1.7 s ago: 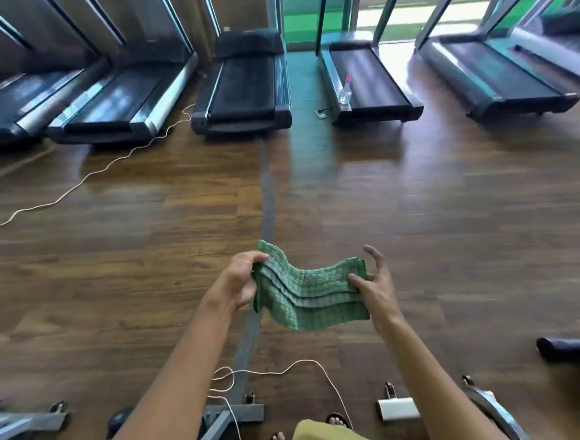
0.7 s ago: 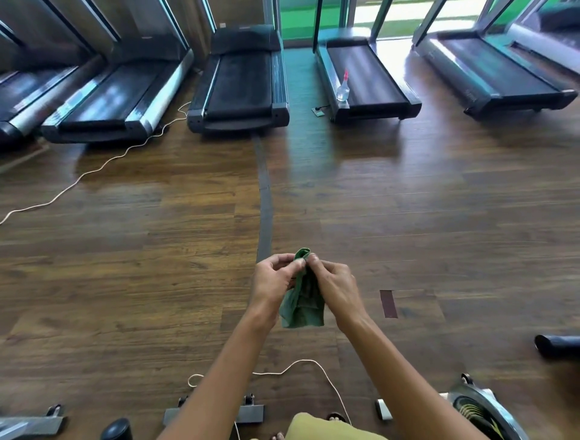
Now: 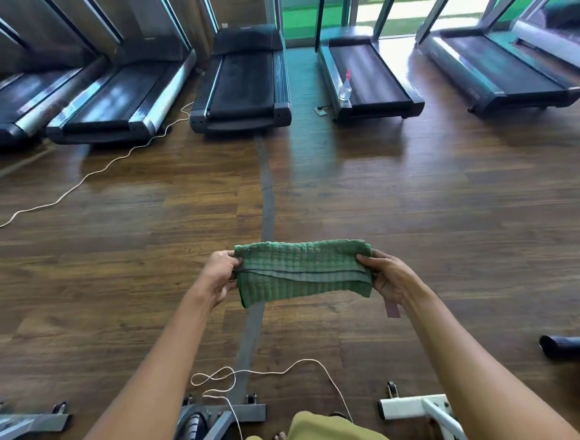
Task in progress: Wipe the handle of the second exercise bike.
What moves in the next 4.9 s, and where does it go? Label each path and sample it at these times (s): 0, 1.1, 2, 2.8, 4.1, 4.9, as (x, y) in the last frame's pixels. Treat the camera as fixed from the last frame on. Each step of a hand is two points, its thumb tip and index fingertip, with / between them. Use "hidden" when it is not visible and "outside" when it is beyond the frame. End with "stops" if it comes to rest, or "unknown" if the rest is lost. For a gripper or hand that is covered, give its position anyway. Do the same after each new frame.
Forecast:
green cleaning cloth: (304, 270) (300, 301) (307, 292) (285, 292) (245, 389) outside
left hand: (239, 263)/(249, 258) (282, 283)/(287, 288) (287, 268)/(298, 266) (275, 281)/(309, 277) (221, 349)/(184, 350) outside/(118, 439)
right hand: (356, 261)/(350, 253) (314, 284)/(304, 282) (317, 281)/(299, 283) (279, 315)/(284, 286) (235, 360)/(208, 370) outside

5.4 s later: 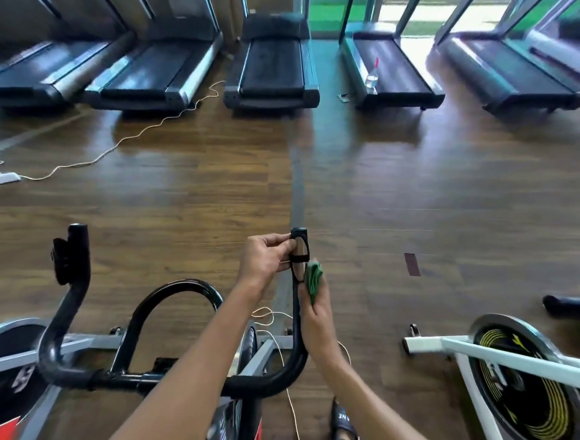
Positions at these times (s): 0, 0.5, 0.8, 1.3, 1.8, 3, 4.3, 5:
green cleaning cloth: (314, 279) (312, 297) (313, 291) (320, 315) (234, 381) (218, 390) (286, 364) (289, 352)
left hand: (294, 243)/(297, 240) (293, 244)/(296, 241) (293, 244)/(296, 242) (290, 248)/(295, 251) (190, 335)/(190, 347) (172, 338)/(175, 353) (179, 330)/(182, 336) (208, 324)/(209, 358)
right hand: (302, 282)/(312, 260) (302, 303)/(311, 280) (304, 291)/(315, 276) (308, 312)/(321, 296) (237, 407)/(196, 389) (246, 398)/(198, 386) (298, 378)/(280, 339) (273, 367)/(291, 326)

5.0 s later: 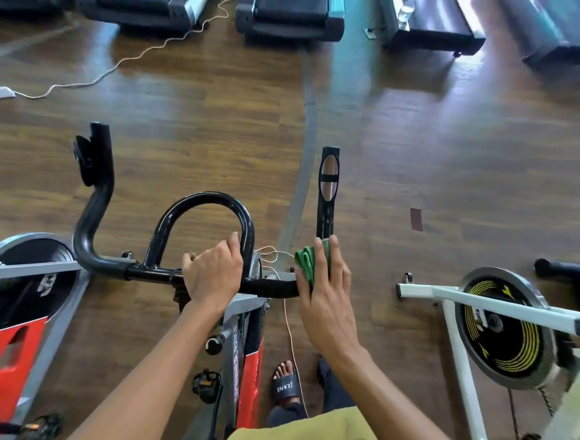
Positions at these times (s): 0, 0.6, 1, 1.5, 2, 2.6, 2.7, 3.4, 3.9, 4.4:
green cleaning cloth: (313, 261) (323, 181) (321, 179) (329, 149) (326, 174) (328, 223) (338, 221) (344, 154) (338, 203) (342, 261)
left hand: (235, 232)/(234, 264) (247, 224)/(239, 269) (248, 225)/(238, 271) (248, 224)/(239, 271) (247, 224)/(241, 269) (247, 223)/(241, 269) (247, 223)/(239, 269) (248, 223)/(241, 268) (248, 222)/(241, 269) (238, 219)/(241, 240)
right hand: (297, 273)/(315, 239) (312, 200)/(322, 166) (314, 192)/(325, 161) (319, 169)/(325, 132) (308, 197)/(319, 165) (318, 222)/(338, 199) (332, 209)/(340, 203) (335, 145)/(338, 137) (330, 192)/(341, 184) (327, 261)/(346, 240)

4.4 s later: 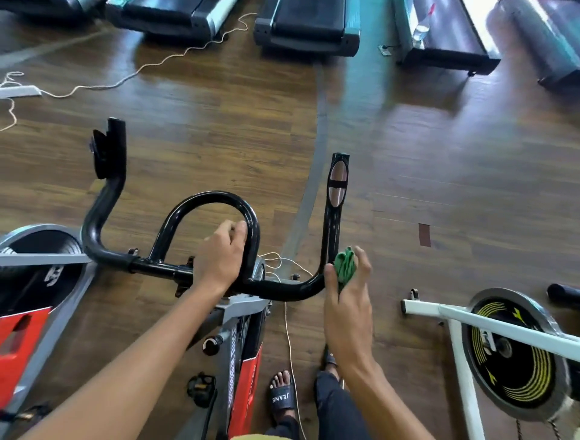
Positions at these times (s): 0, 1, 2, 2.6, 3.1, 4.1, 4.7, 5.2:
green cleaning cloth: (344, 267) (307, 287) (316, 217) (316, 170) (317, 179) (321, 182) (315, 266) (319, 191)
left hand: (242, 219)/(245, 241) (197, 247)/(207, 252) (316, 180)/(338, 193) (324, 152)/(337, 176) (325, 160)/(338, 188) (331, 165)/(343, 192) (331, 263)/(303, 284) (315, 154)/(351, 173)
right hand: (330, 266)/(350, 245) (315, 298)/(270, 306) (345, 182)/(345, 180) (338, 155)/(336, 155) stops

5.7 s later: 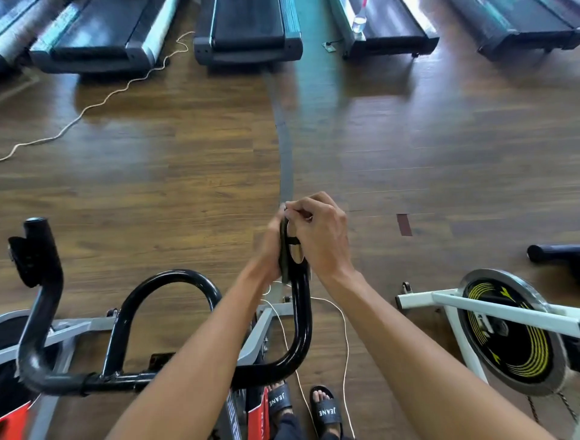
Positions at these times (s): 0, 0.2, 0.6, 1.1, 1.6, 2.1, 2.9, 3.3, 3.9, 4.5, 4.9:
green cleaning cloth: (285, 251) (288, 221) (288, 223) (299, 281) (304, 317) (302, 334) (270, 377) (268, 379) (231, 330) (190, 384) (210, 382)
left hand: (288, 205)/(315, 224) (286, 190)/(312, 207) (285, 189)/(312, 209) (293, 233)/(316, 259) (310, 283)/(320, 299) (311, 298)/(325, 318) (291, 365)/(274, 398) (285, 368)/(267, 391) (221, 299)/(234, 296) (21, 355)/(18, 355) (59, 354)/(8, 358)
right hand: (290, 209)/(285, 211) (287, 207)/(285, 205) (287, 206)/(286, 204) (288, 207)/(286, 203) (288, 207)/(286, 201) (288, 206)/(284, 202) (287, 206)/(284, 203) (286, 208)/(282, 203) (240, 293)/(222, 282) (182, 406)/(172, 349) (230, 396)/(188, 366)

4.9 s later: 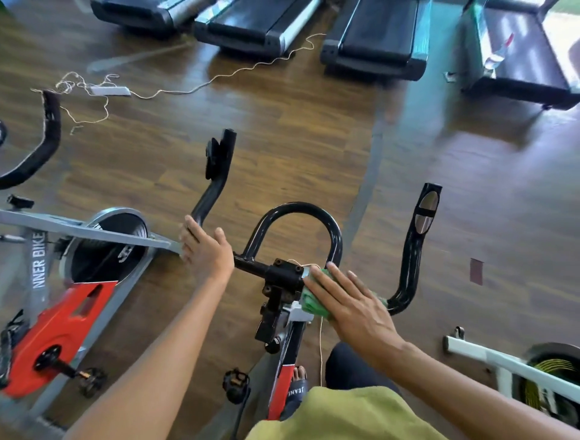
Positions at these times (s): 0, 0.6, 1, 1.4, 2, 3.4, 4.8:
green cleaning cloth: (319, 295) (245, 272) (253, 276) (296, 274) (345, 242) (233, 245) (327, 243)
left hand: (218, 230)/(187, 219) (195, 213)/(188, 212) stops
right hand: (327, 315)/(310, 274) (244, 280)/(231, 256) (253, 284)/(234, 261) (300, 283)/(286, 271) (343, 224)/(339, 221) (232, 241)/(251, 242) (312, 252)/(332, 228)

